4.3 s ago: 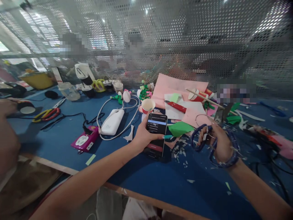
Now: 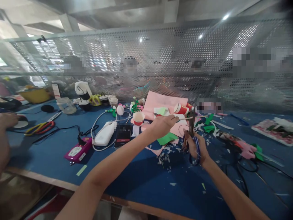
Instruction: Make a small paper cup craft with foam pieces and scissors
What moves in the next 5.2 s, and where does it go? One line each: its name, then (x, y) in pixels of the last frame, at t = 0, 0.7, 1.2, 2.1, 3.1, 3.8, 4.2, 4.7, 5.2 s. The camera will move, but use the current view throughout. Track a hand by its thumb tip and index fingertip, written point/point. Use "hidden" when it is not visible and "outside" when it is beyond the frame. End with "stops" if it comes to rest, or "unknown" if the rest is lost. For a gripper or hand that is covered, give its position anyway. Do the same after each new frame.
thin wooden stick: (183, 119) (184, 122) (182, 121) (180, 121) (183, 121) (184, 122) (186, 126) (185, 123) (185, 123)

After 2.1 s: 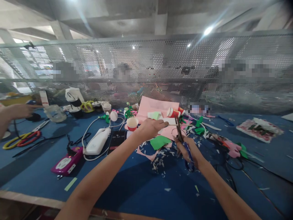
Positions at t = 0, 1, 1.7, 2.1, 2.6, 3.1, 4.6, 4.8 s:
thin wooden stick: (172, 125) (175, 126) (176, 127) (178, 130) (176, 127) (177, 128) (174, 129) (174, 128)
left hand: (158, 127)/(167, 125) (159, 128)/(169, 125) (160, 129)/(171, 124) (161, 132)/(172, 129) (161, 129)/(171, 125) (164, 132)/(172, 127) (160, 132)/(169, 130) (160, 130)/(169, 128)

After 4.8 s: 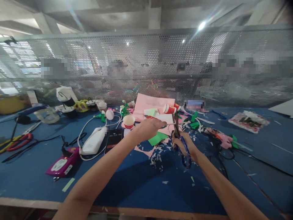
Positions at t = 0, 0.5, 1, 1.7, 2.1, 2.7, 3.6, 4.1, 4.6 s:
left hand: (156, 127)/(165, 124) (154, 124)/(163, 121) (153, 126)/(164, 123) (154, 123)/(163, 118) (155, 127)/(164, 122) (155, 124)/(165, 120) (155, 126)/(165, 121) stops
right hand: (170, 138)/(173, 140) (168, 135)/(173, 139) (169, 135)/(172, 138) (169, 133)/(173, 139) (169, 133)/(174, 139) (171, 135)/(174, 139) (170, 133)/(174, 141) (172, 131)/(174, 139) (172, 131)/(173, 137)

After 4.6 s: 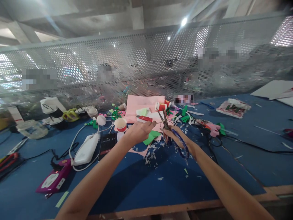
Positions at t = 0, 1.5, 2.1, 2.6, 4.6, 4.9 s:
left hand: (146, 129)/(155, 122) (150, 123)/(155, 119) (148, 124)/(155, 122) stops

